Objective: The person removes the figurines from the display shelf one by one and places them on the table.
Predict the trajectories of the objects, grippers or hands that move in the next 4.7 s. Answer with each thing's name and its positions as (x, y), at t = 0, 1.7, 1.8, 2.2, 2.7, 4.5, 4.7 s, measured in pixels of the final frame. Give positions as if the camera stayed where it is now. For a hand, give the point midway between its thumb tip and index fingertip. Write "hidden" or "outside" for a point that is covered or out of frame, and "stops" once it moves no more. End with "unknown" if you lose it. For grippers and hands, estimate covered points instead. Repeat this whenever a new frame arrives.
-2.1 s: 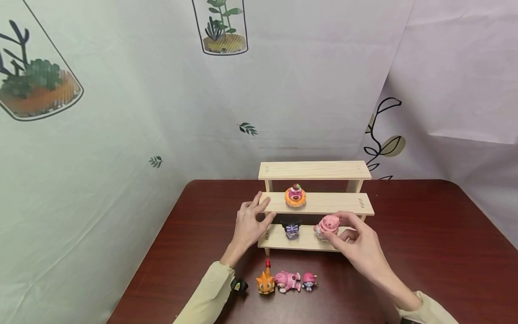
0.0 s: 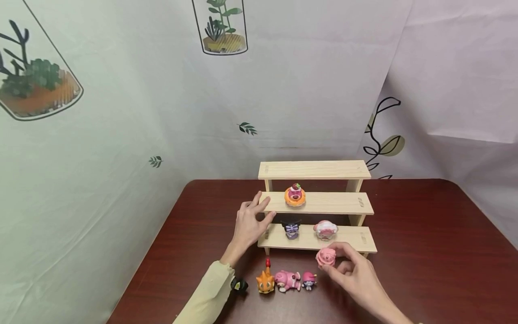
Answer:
pink rose-shaped figurine: (326, 258) (326, 271) (326, 272) (325, 274) stops
right hand: (323, 263) (323, 277) (323, 278) (323, 279) (324, 281) (335, 269) (338, 259)

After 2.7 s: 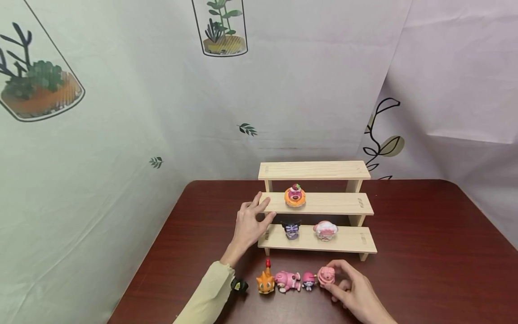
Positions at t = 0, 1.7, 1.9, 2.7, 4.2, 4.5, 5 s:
right hand: (323, 282) (335, 269) (338, 259) (326, 221) (305, 201) (304, 200) (300, 198)

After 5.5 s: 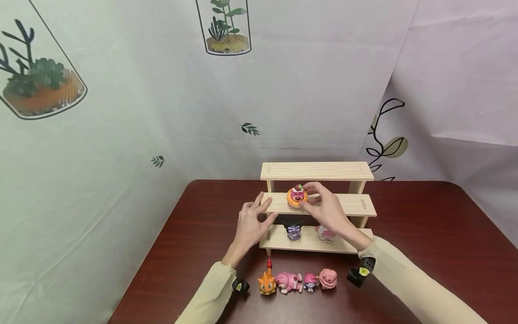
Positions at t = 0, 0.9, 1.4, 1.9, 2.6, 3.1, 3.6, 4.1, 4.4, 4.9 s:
orange tart figurine with magenta bear: (297, 197) (298, 197) (298, 197) (298, 197) (300, 199) (303, 199) (308, 200) (314, 202) (317, 204) (322, 210)
right hand: (300, 198) (296, 196) (295, 196) (295, 197) (297, 198) (301, 198) (306, 199) (312, 201) (315, 203) (321, 210)

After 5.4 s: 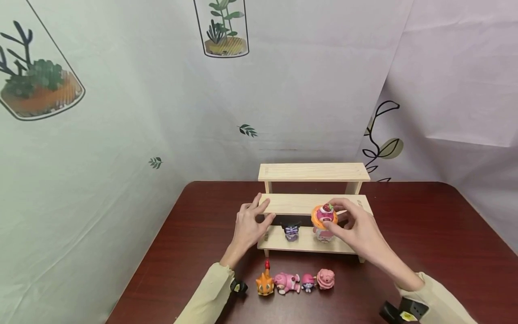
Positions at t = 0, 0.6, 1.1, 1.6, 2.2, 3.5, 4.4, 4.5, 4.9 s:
orange tart figurine with magenta bear: (325, 217) (335, 227) (344, 238) (349, 249) (349, 258) (349, 273) (348, 277) stops
right hand: (324, 217) (334, 227) (343, 238) (349, 250) (350, 261) (351, 274) (347, 279) stops

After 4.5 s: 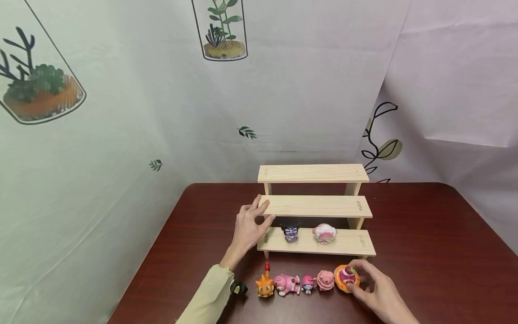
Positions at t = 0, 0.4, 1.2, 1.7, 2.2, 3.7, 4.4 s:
right hand: (346, 280) (347, 281) (351, 281) (362, 267) (354, 250) (328, 235) (325, 235)

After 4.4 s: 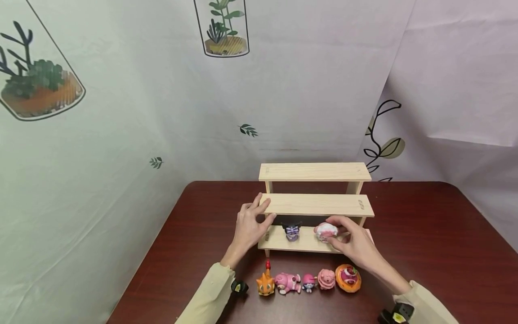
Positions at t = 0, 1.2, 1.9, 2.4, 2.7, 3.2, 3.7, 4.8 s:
white and pink figurine: (326, 232) (327, 233) (336, 238) (343, 241) (347, 244) (355, 249) (361, 255) (370, 265)
right hand: (326, 234) (325, 236) (334, 240) (341, 244) (346, 246) (353, 250) (361, 257) (370, 268)

